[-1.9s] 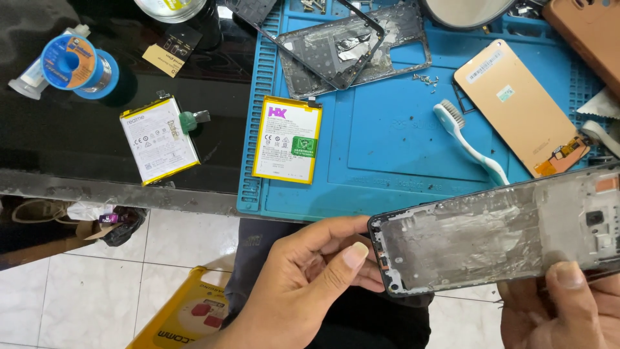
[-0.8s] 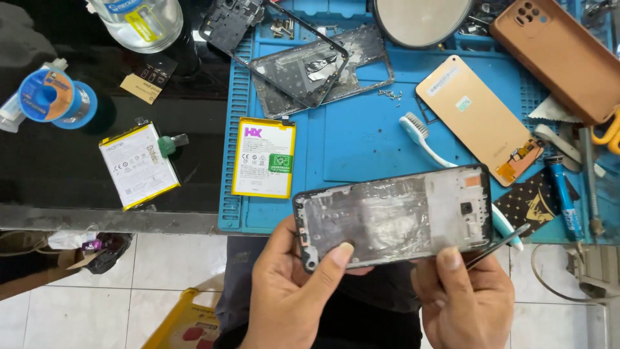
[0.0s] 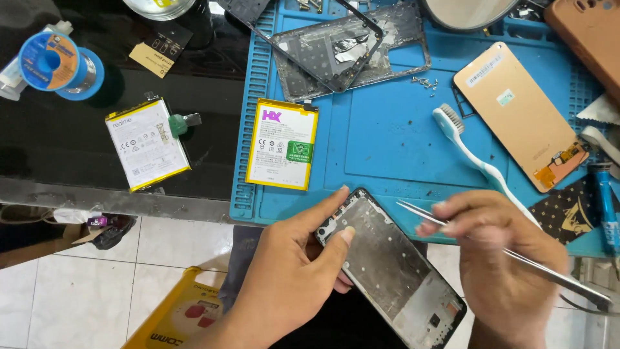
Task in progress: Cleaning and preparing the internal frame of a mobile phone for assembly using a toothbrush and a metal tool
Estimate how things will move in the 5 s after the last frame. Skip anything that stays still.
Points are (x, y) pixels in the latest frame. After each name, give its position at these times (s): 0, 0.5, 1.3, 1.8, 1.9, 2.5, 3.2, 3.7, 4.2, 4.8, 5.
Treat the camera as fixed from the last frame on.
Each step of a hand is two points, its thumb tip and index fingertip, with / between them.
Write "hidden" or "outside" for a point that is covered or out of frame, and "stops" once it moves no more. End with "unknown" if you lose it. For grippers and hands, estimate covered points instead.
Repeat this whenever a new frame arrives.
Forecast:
slim silver metal tool: (504, 253) (466, 240) (442, 254) (427, 262) (427, 264) (427, 262) (424, 260) (429, 259) (425, 270) (428, 268) (429, 264)
right hand: (477, 235)/(450, 232) (395, 210)/(422, 220) (384, 229)/(408, 239) (384, 236)/(398, 244) (384, 239)/(401, 246) (380, 242)/(400, 247) (383, 243)/(387, 228) (379, 236)/(392, 228) (386, 241)/(393, 235) (384, 247)/(397, 244) (383, 248)/(394, 236)

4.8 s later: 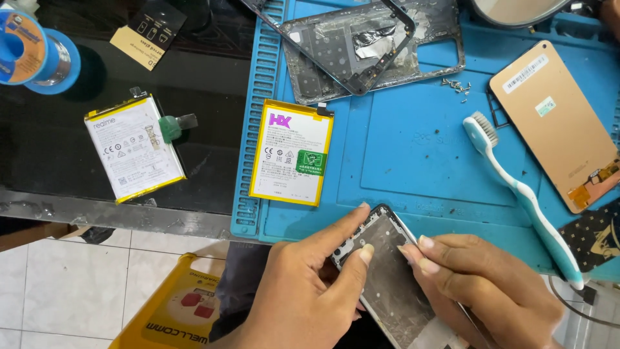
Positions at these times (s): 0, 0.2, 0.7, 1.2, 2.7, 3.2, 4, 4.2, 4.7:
black and gray phone midframe: (406, 294) (406, 291) (406, 293) (396, 290) (400, 291) (404, 297) (408, 311) stops
slim silver metal tool: (458, 303) (460, 300) (461, 303) (462, 302) (461, 297) (460, 302) (469, 325) (464, 304) (538, 262)
right hand: (406, 273)/(423, 273) (405, 275)/(420, 265) (404, 271)/(423, 272) (431, 294)/(422, 262) (408, 260)/(436, 273) (409, 265)/(428, 272) (419, 274)/(442, 295) (419, 271)/(434, 288) (562, 236)/(572, 189)

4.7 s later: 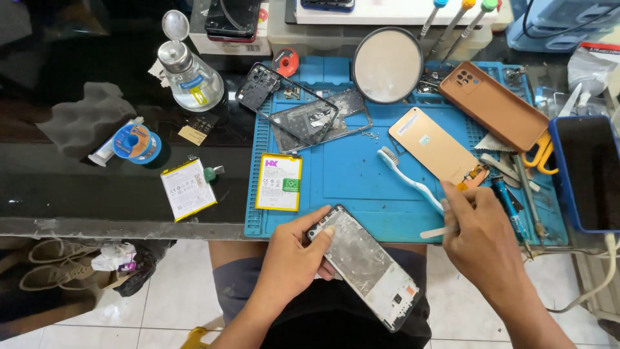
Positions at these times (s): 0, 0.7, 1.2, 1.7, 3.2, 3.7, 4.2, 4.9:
black and gray phone midframe: (363, 268) (363, 269) (364, 268) (357, 276) (333, 260) (325, 258) (324, 256) (332, 210)
slim silver metal tool: (446, 231) (439, 271) (456, 233) (456, 241) hidden hidden hidden (539, 202)
white and teal toothbrush: (422, 189) (391, 223) (426, 192) (418, 199) (216, 50) (215, 60) (216, 58) (375, 131)
left hand: (333, 231)/(333, 205) (333, 230)/(328, 218) (333, 232)/(327, 218) (326, 239)/(322, 221) (281, 209)/(335, 205) (271, 204)/(317, 192) (271, 202)/(305, 182) (325, 178)/(294, 131)
right hand: (454, 211)/(447, 179) (425, 250)/(402, 223) (438, 214)/(442, 193) (433, 225)/(436, 202) (264, 69)/(225, 44) (266, 82)/(225, 54) (263, 81)/(225, 54) (399, 159)/(386, 125)

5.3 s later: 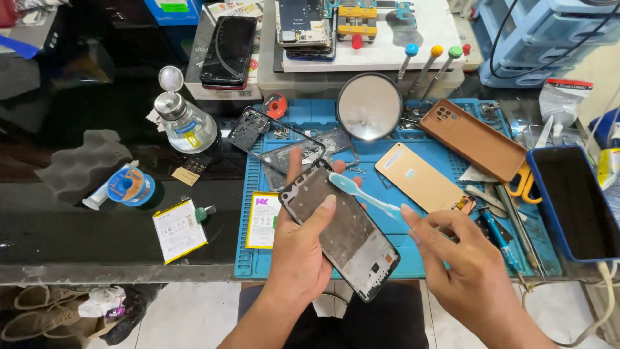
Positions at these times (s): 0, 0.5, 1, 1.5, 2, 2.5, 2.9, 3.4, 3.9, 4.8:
black and gray phone midframe: (339, 230) (342, 223) (310, 185) (310, 182) (357, 214) (357, 214) (314, 187) (322, 187) (310, 186) (308, 189)
white and teal toothbrush: (385, 207) (386, 201) (413, 237) (417, 238) (372, 235) (374, 240) (413, 271) (392, 266) (405, 270) (415, 241)
left hand: (335, 199)/(296, 151) (340, 197)/(308, 146) (301, 165)/(264, 119) (298, 161)/(261, 120) (285, 175)/(341, 154) (293, 169)/(337, 148) (232, 161)/(277, 130) (238, 163)/(283, 134) (225, 165)/(267, 136) (227, 170)/(266, 140)
right hand: (418, 236)/(406, 205) (417, 232)/(406, 203) (432, 268)/(426, 234) (437, 272)/(430, 239) (403, 267)/(391, 231) (406, 274)/(392, 239) (441, 299)/(424, 264) (429, 293)/(410, 259) (435, 297)/(417, 266) (439, 284)/(425, 250)

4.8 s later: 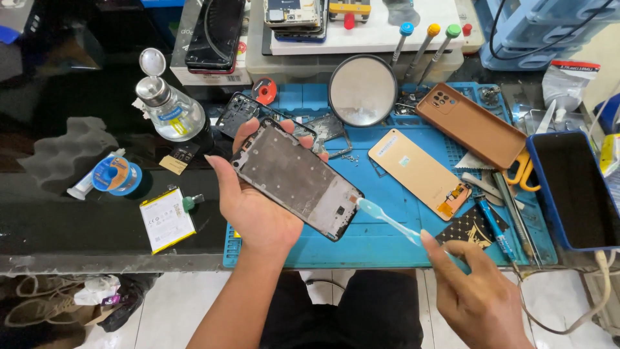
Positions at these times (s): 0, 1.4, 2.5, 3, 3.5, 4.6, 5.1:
black and gray phone midframe: (297, 179) (302, 215) (326, 222) (330, 224) stops
white and teal toothbrush: (411, 234) (243, 81) (190, 94) (192, 95) (349, 159) (394, 218) (361, 195)
left hand: (211, 159)/(253, 128) (237, 212)/(268, 173) (311, 203)/(289, 184) stops
right hand: (434, 277)/(420, 243) (277, 98)/(254, 69) (237, 113)/(213, 100) (233, 112)/(220, 110) (373, 175)/(356, 156) (428, 240)/(406, 216) (401, 219)/(375, 194)

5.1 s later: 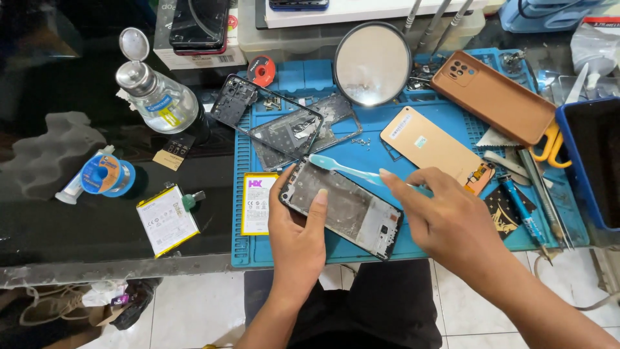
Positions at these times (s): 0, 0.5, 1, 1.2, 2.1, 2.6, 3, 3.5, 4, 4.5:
black and gray phone midframe: (341, 208) (341, 205) (342, 204) (343, 205) (343, 206) (354, 205) (365, 212) (362, 223) (376, 259) (377, 271)
white and teal toothbrush: (371, 178) (374, 182) (436, 224) (399, 200) (445, 290) (411, 270) (380, 250) (400, 268) (424, 256) (451, 208)
left hand: (320, 195)/(295, 169) (321, 193)/(295, 168) (322, 193)/(296, 168) (321, 194)/(295, 169) (322, 193)/(295, 166) (277, 199)/(308, 170) (267, 203)/(319, 171) (258, 193)/(315, 144) (290, 193)/(348, 165) (313, 189)/(363, 175)
right hand: (416, 202)/(387, 178) (421, 207)/(393, 182) (476, 255)/(450, 221) (449, 230)/(419, 200) (478, 313)/(458, 273) (442, 298)/(423, 261) (421, 280)/(395, 245) (448, 300)/(415, 260) (465, 277)/(441, 245) (490, 231)/(465, 207)

